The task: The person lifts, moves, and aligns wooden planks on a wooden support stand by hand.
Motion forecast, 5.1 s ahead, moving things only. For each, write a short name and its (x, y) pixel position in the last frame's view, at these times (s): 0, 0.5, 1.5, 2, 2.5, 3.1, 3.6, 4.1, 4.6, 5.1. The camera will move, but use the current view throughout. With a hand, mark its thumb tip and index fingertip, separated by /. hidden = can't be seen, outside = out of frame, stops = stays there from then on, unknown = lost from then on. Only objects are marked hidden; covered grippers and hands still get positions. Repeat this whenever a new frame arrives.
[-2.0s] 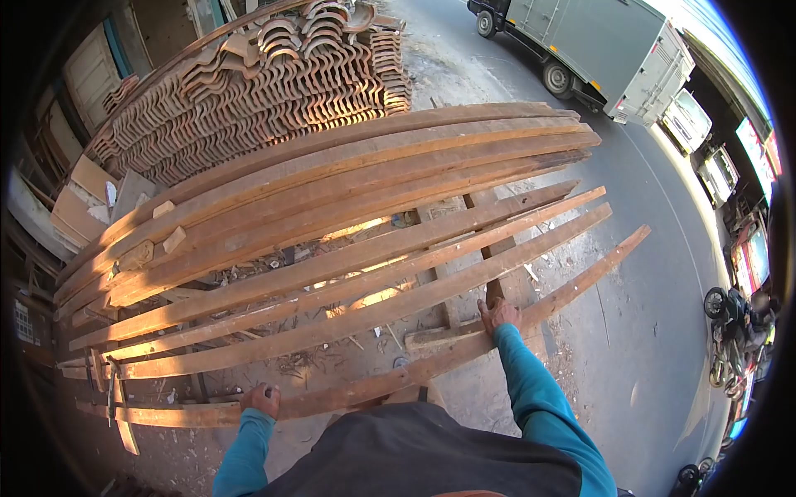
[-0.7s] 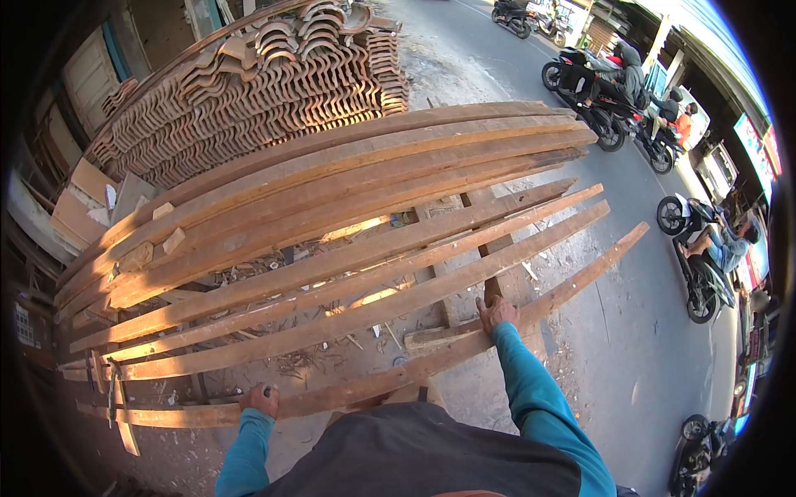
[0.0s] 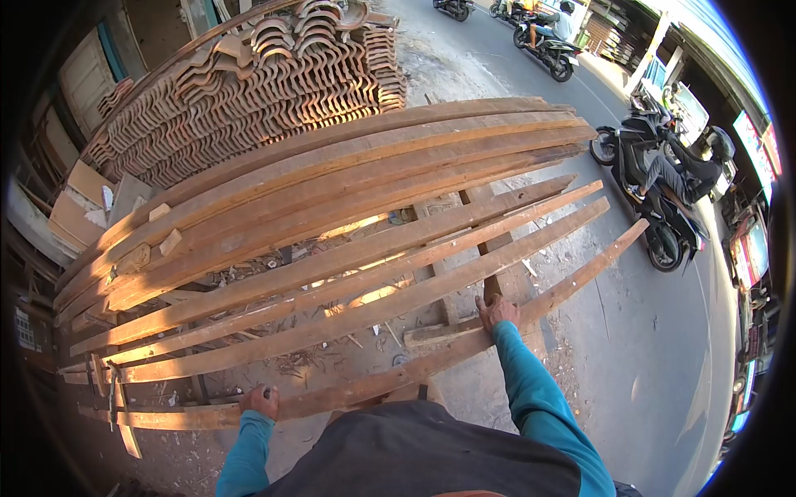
long narrow wooden plank: (393, 378) (392, 377) (393, 378) (393, 378) (394, 378) (392, 380) (391, 379) (392, 380) (352, 391) (394, 378)

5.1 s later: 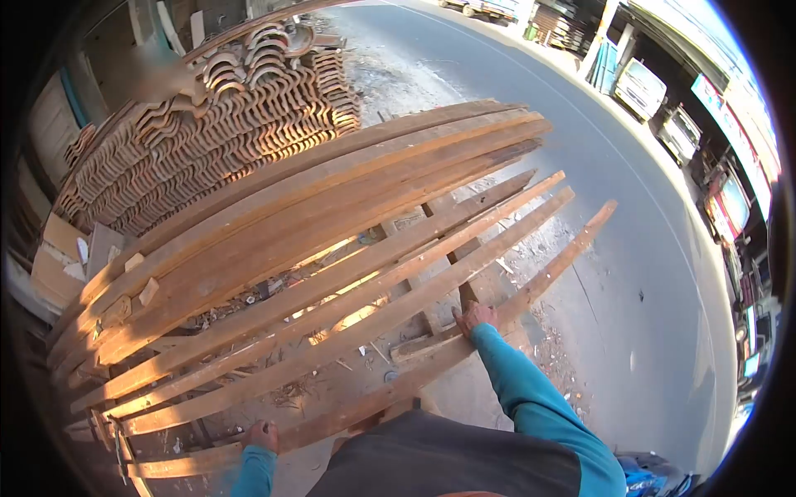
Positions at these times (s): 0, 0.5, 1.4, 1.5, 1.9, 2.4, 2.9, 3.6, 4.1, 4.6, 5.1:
long narrow wooden plank: (386, 396) (402, 385) (383, 396) stops

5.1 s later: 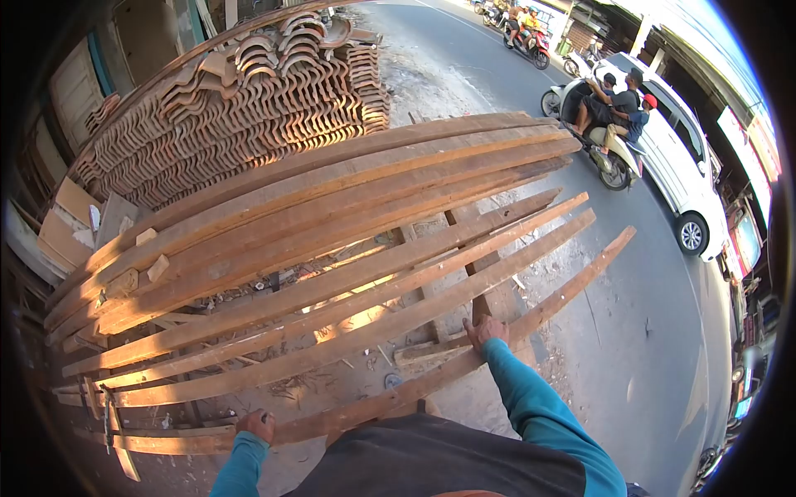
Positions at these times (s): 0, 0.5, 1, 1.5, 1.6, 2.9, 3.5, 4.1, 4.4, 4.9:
long narrow wooden plank: (386, 400) (385, 399) (386, 401) (381, 402) (374, 406) (342, 396) (391, 399) (406, 391) stops
left hand: (271, 416)/(266, 416) (271, 415)/(265, 416) (271, 415)/(266, 416) (271, 417)/(267, 417) (271, 417)/(267, 417) (270, 415)/(261, 412) (265, 415)/(260, 416) (273, 412)/(270, 415) (297, 399)/(291, 403) (307, 394)/(299, 398)
right hand: (465, 321)/(481, 324) (465, 321)/(481, 324) (465, 320)/(481, 322) (464, 320)/(481, 321) (463, 319)/(481, 319) (416, 447)/(387, 373) (443, 333)/(462, 319) (452, 328)/(463, 326) (454, 323)/(461, 333) (450, 329)/(463, 337)

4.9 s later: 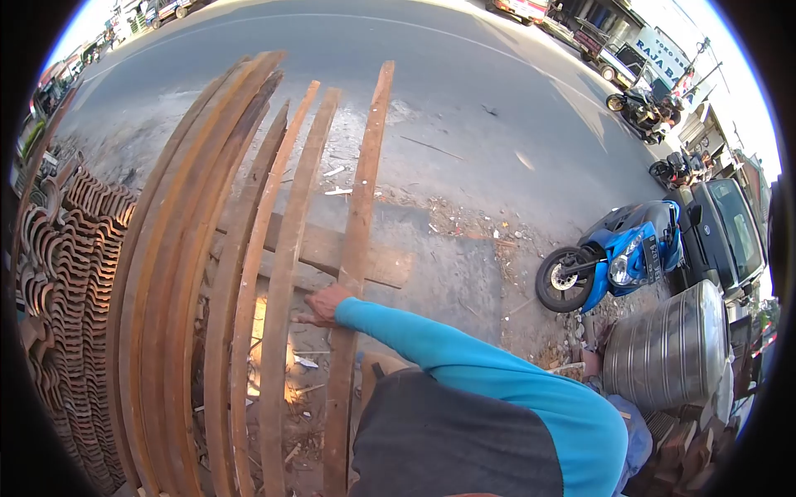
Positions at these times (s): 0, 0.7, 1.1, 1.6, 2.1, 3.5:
long narrow wooden plank: (340, 385) (338, 377) (337, 374) (342, 379) (343, 391) (313, 381)
left hand: (310, 456)/(313, 461) (304, 443)/(305, 450) (303, 441)/(304, 448) (309, 465)/(311, 472) (324, 479)/(329, 486) (314, 477)/(317, 483)
right hand: (298, 321)/(320, 308) (298, 323)/(320, 308) (297, 324)/(320, 308) (298, 323)/(319, 305) (319, 340)/(332, 319) (293, 322)/(293, 313)

